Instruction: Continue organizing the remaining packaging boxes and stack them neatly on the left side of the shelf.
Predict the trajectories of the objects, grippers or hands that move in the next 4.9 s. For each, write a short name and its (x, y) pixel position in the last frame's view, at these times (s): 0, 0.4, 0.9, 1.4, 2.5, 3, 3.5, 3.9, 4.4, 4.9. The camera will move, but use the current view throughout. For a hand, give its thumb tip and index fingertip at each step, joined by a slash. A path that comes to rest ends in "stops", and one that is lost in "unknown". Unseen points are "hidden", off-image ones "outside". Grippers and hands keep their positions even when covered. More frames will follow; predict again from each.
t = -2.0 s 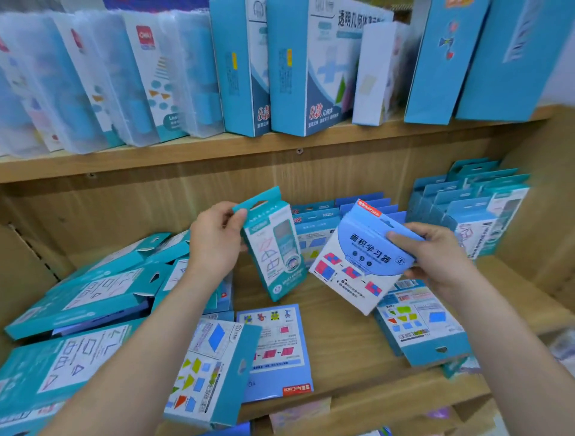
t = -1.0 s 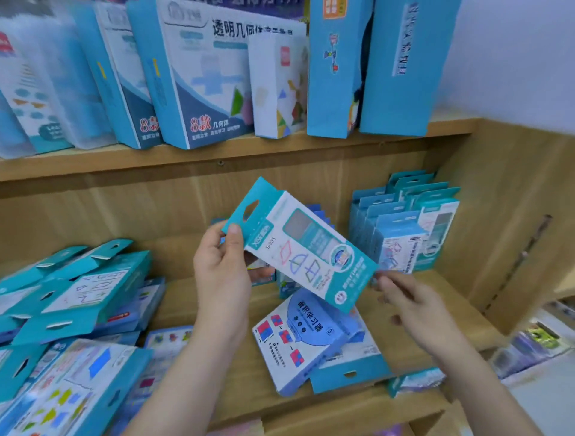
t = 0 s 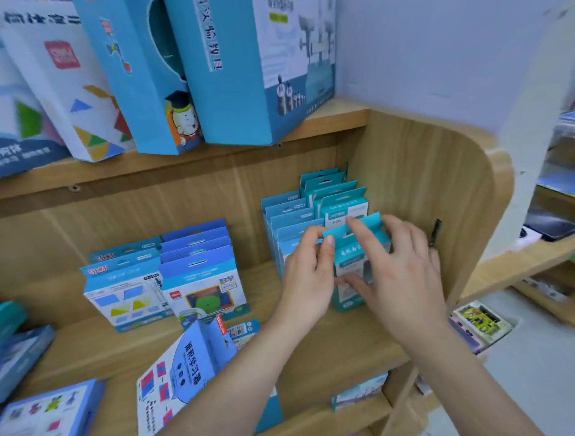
teal magnetic geometry kit box with window: (358, 261) (362, 257) (351, 243) (353, 248) (333, 425) stops
blue and white area learner box: (180, 378) (180, 378) (180, 378) (180, 378) (190, 374) (107, 352) (214, 339) (256, 315) (288, 296) (263, 312)
teal box with yellow triangles and blue parallelograms: (256, 387) (256, 387) (256, 387) (256, 387) (256, 387) (256, 387) (256, 387) (240, 384) (172, 361) (161, 369)
left hand: (331, 235)/(338, 239) (307, 258)/(318, 230) (299, 280)/(308, 236) (298, 283)/(306, 238) (209, 404)/(176, 347) (60, 374)/(87, 360) (211, 411)/(201, 363) (228, 400)/(214, 352) (112, 368)/(113, 391) (109, 354)/(118, 363)
right hand: (347, 278)/(356, 221) (358, 237)/(347, 214) (343, 211)/(329, 185) (344, 207)/(338, 179) (248, 368)/(237, 336) (217, 385)/(216, 338) (217, 339)/(225, 313) (266, 314)/(270, 290) (295, 293)/(308, 265) (274, 310)/(280, 282)

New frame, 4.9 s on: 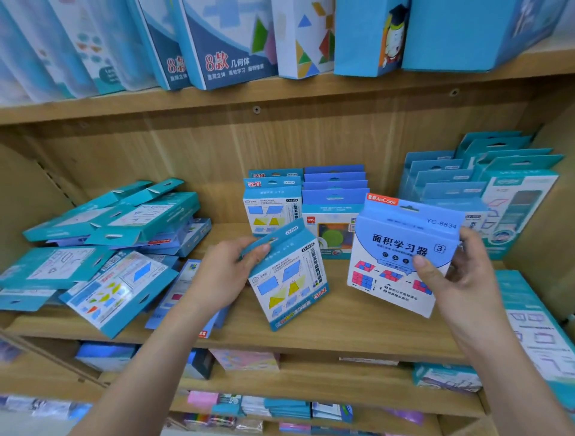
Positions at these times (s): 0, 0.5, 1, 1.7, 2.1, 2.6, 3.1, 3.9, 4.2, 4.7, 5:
blue and white area learner box: (402, 254) (386, 266) (365, 264) (357, 251) (341, 240) (228, 191) (216, 188) (236, 204) (233, 201) (226, 201) (226, 201)
teal box with yellow triangles and blue parallelograms: (287, 274) (262, 238) (273, 224) (276, 222) (280, 222) (275, 224) stops
left hand: (269, 243)/(272, 252) (247, 242)/(246, 211) (263, 224)/(238, 180) (271, 224)/(264, 199) (275, 226)/(269, 200) (205, 190)/(201, 172) (200, 188)/(195, 171) (217, 193)/(225, 177) (221, 182)/(227, 174) (290, 212)/(309, 216) (394, 309)/(401, 301)
right hand: (414, 256)/(434, 229) (398, 266)/(408, 237) (374, 267)/(383, 240) (361, 248)/(376, 226) (345, 240)/(358, 215) (234, 187)/(232, 158) (249, 206)/(242, 175) (268, 206)/(252, 170) (277, 183)/(265, 157) (392, 241)/(382, 214) (558, 332)/(536, 292)

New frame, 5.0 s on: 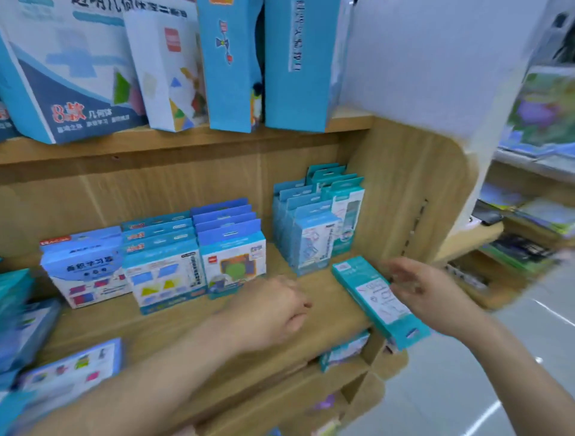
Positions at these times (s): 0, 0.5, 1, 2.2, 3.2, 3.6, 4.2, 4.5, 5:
teal magnetic geometry kit box with window: (380, 301) (388, 292) (371, 239) (352, 226) (349, 224) (342, 232) stops
blue and white area learner box: (70, 382) (70, 382) (70, 382) (70, 382) (70, 382) (70, 382) (70, 382) (81, 401) (122, 376)
left hand: (306, 314)/(307, 306) (389, 352)/(394, 317) (347, 212)/(346, 220) (339, 196)/(337, 176) (342, 200)/(343, 181) (328, 215)/(333, 209) (173, 365)/(187, 341) outside/(88, 400) (84, 361)/(92, 349)
right hand: (393, 287)/(377, 267) (424, 318)/(395, 290) (390, 271)/(386, 232) (350, 211)/(344, 174) (366, 237)/(364, 210) (368, 234)/(361, 210) (257, 303)/(235, 290) (183, 359)/(158, 338) (116, 391)/(109, 360)

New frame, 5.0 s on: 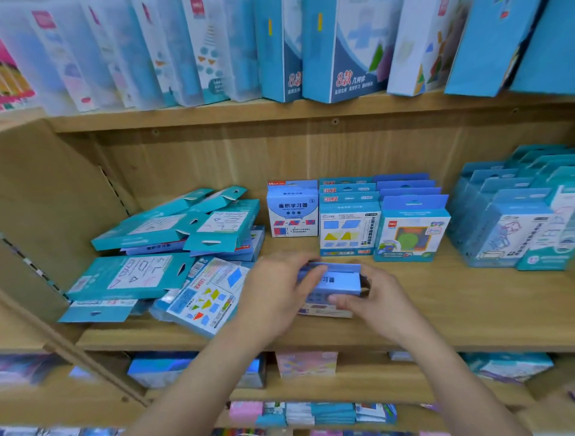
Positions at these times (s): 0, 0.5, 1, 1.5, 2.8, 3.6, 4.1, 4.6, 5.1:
blue and white area learner box: (325, 289) (322, 276) (290, 215) (296, 221) (295, 214) stops
left hand: (322, 265)/(321, 260) (305, 259)/(305, 216) (274, 203)/(280, 177) (274, 211)/(279, 188) (489, 245)/(501, 214) (507, 236)/(532, 189) (529, 216)/(532, 188) (540, 204)/(540, 181) (287, 217)/(276, 198)
right hand: (327, 297)/(329, 272) (334, 257)/(334, 241) (345, 222)/(337, 187) (354, 219)/(339, 190) (574, 254)/outside (560, 211)/(566, 147) outside outside (448, 168)/(398, 189)

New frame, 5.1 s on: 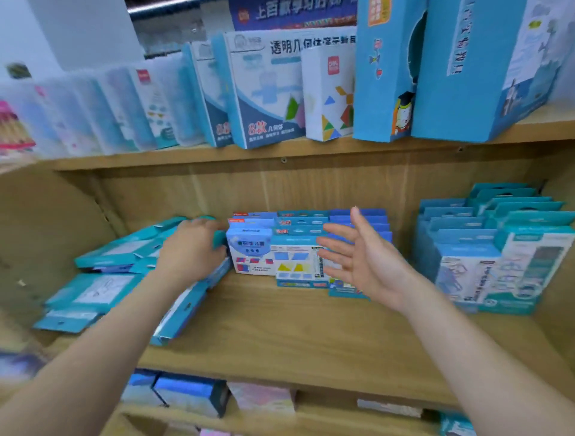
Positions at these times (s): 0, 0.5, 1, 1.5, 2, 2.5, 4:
teal box with yellow triangles and blue parallelograms: (167, 311) (167, 311) (167, 311) (167, 311) (164, 302) (190, 291) (296, 269)
teal magnetic geometry kit box with window: (189, 250) (183, 232) (173, 236) (224, 257) (239, 281) (264, 292) (378, 310)
left hand: (223, 247)/(220, 229) (147, 222)/(146, 208) (122, 197)/(120, 195) (122, 223)/(145, 218) (158, 328)/(172, 308) (148, 266)/(154, 273) (286, 262)/(281, 228)
right hand: (350, 209)/(319, 227) (211, 231)/(216, 233) (143, 268)/(157, 194) (163, 262)/(201, 221) (179, 287)/(228, 249) (211, 277)/(258, 253) (341, 300)/(392, 273)

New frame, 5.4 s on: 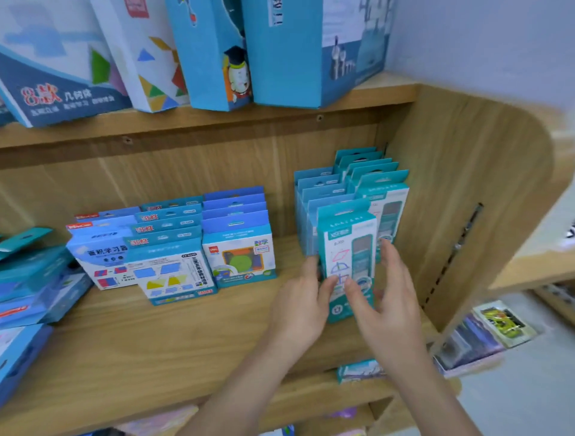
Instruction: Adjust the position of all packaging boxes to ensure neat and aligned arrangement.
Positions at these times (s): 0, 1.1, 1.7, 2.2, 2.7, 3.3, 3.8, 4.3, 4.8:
teal magnetic geometry kit box with window: (348, 261) (378, 228) stops
left hand: (337, 275)/(324, 267) (363, 253)/(362, 197) (361, 246)/(368, 197) (333, 249)/(339, 225) (139, 332)/(161, 323) outside outside outside outside
right hand: (345, 280)/(381, 237) (383, 229)/(373, 173) (393, 233)/(389, 181) (373, 227)/(369, 185) (227, 284)/(217, 267) outside/(4, 347) outside outside outside

